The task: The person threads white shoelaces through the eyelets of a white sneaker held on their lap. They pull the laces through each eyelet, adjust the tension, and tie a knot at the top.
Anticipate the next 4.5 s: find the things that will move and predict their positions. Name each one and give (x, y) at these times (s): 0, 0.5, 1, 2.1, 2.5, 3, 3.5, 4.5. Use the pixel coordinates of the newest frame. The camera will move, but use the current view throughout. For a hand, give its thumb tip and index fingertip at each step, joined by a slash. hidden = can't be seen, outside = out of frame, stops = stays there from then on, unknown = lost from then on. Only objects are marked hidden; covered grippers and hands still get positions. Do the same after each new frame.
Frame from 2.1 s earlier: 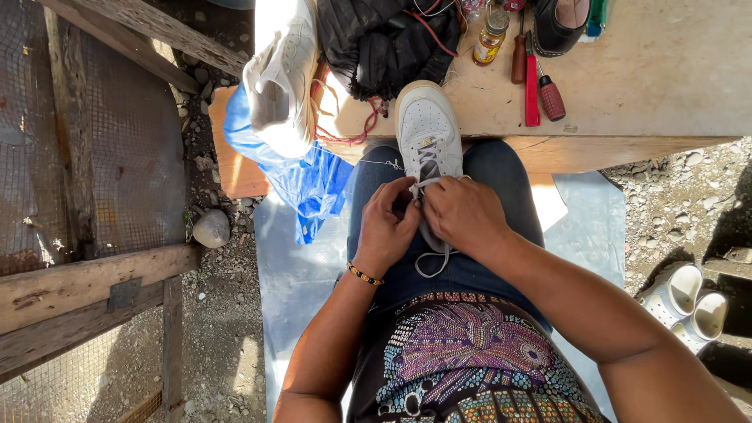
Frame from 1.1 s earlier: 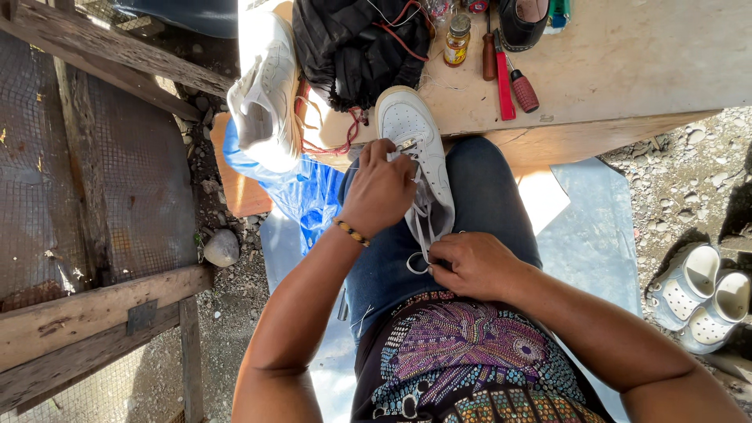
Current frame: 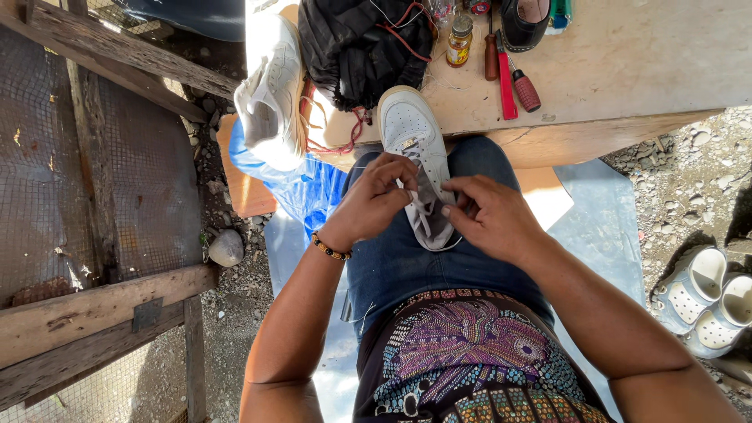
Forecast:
white shoelace: (416, 188) (431, 177) (425, 170) (421, 159) (419, 158) (423, 185) (437, 207) (458, 247)
left hand: (415, 192)/(416, 189) (388, 158)/(391, 155) (384, 148)/(379, 132) (427, 180)/(422, 167) (425, 178)/(424, 168) (435, 258)/(435, 253) (433, 224)/(433, 218) (464, 278)/(464, 272)
right hand: (445, 211)/(443, 187) (507, 223)/(486, 227) (467, 180)/(462, 185) (429, 159)/(431, 148) (423, 157)/(426, 146) (440, 217)/(428, 202) (458, 264)/(448, 272) (502, 329)/(493, 340)

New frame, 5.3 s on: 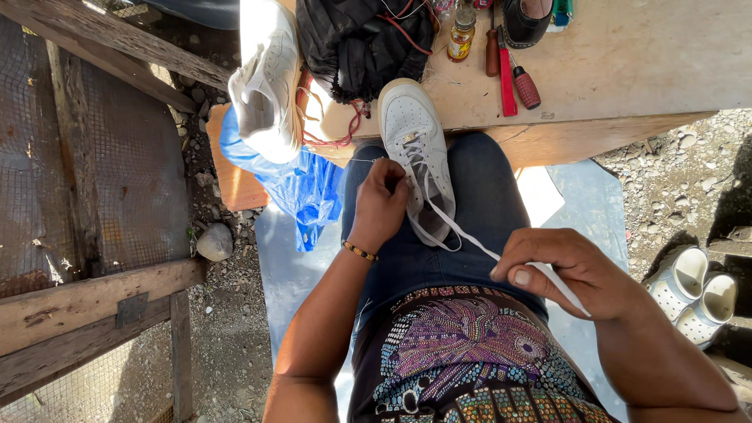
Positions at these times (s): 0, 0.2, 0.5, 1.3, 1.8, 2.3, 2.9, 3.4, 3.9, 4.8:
white shoelace: (452, 224) (452, 200) (452, 180) (413, 174) (446, 227) (458, 247) (442, 212) (442, 204) (443, 204) (446, 219)
left hand: (405, 181)/(401, 176) (401, 180)/(411, 164) (424, 200)/(408, 182) (400, 200)/(397, 166) (441, 233)/(442, 221) (443, 248)/(448, 232) (407, 248)/(418, 232) (432, 234)/(428, 229) (435, 241)/(433, 230) (453, 272)/(458, 264)
right hand: (514, 274)/(494, 276) (556, 247)/(530, 248) (587, 195)/(563, 178) (413, 203)/(424, 203) (494, 306)/(488, 314) (537, 399)/(534, 395) (534, 217)/(540, 200) (468, 220)/(471, 214) (475, 261)/(471, 260) (481, 263)/(481, 270)

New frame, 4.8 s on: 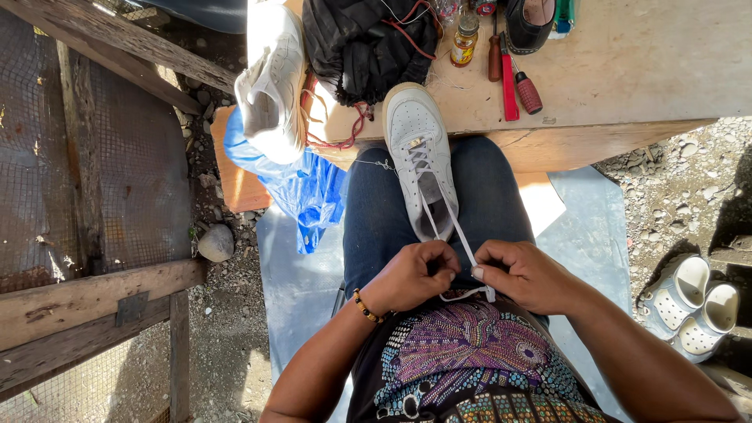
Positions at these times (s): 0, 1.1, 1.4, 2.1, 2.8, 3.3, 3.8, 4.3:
white shoelace: (444, 221) (435, 206) (422, 184) (426, 193) (423, 160) (419, 166) (422, 168) (425, 196)
left hand: (450, 273)/(456, 267) (414, 225)/(428, 220) (349, 214)/(353, 206) (416, 190)/(423, 180) (411, 185)/(414, 171) (428, 188)/(426, 176) (423, 194)/(423, 188) (424, 250)/(423, 240)
right hand: (478, 265)/(478, 272) (500, 262)/(487, 260) (563, 234)/(542, 222) (473, 227)/(467, 224) (449, 177)/(452, 170) (435, 175)/(437, 166) (445, 173)/(447, 161) (442, 277)/(458, 282)

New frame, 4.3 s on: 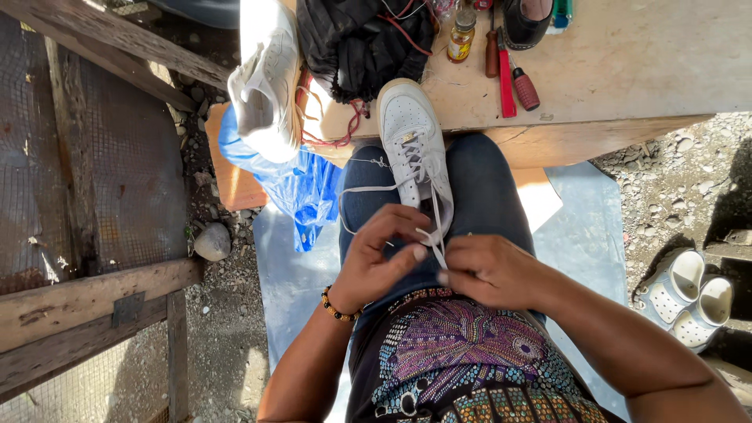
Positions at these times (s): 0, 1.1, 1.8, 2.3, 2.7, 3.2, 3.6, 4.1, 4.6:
white shoelace: (425, 194) (443, 203) (422, 177) (414, 167) (415, 166) (412, 167) (408, 164) (434, 214) (429, 223)
left hand: (425, 249)/(424, 239) (395, 244)/(403, 237) (386, 205)/(390, 201) (401, 187)/(400, 181) (405, 188)/(406, 184) (410, 210)/(402, 178) (402, 206)/(404, 177) (421, 217)/(425, 187) (439, 269)/(452, 258)
right hand: (442, 276)/(458, 281) (494, 195)/(490, 201) (459, 201)/(438, 151) (434, 211)/(425, 197) (426, 209)/(419, 196) (431, 225)/(414, 198) (410, 196)/(417, 195) (474, 290)/(476, 297) (457, 243)/(454, 219)

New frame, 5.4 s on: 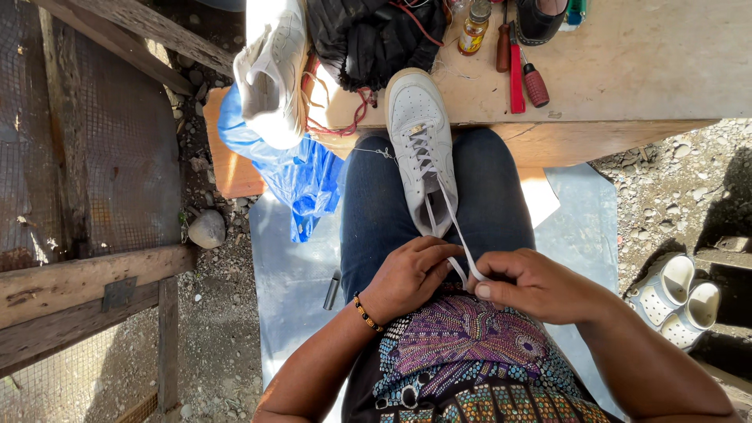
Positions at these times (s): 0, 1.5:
left hand: (451, 261)/(465, 249) (435, 233)/(440, 214)
right hand: (480, 282)/(481, 295) (431, 262)/(426, 264)

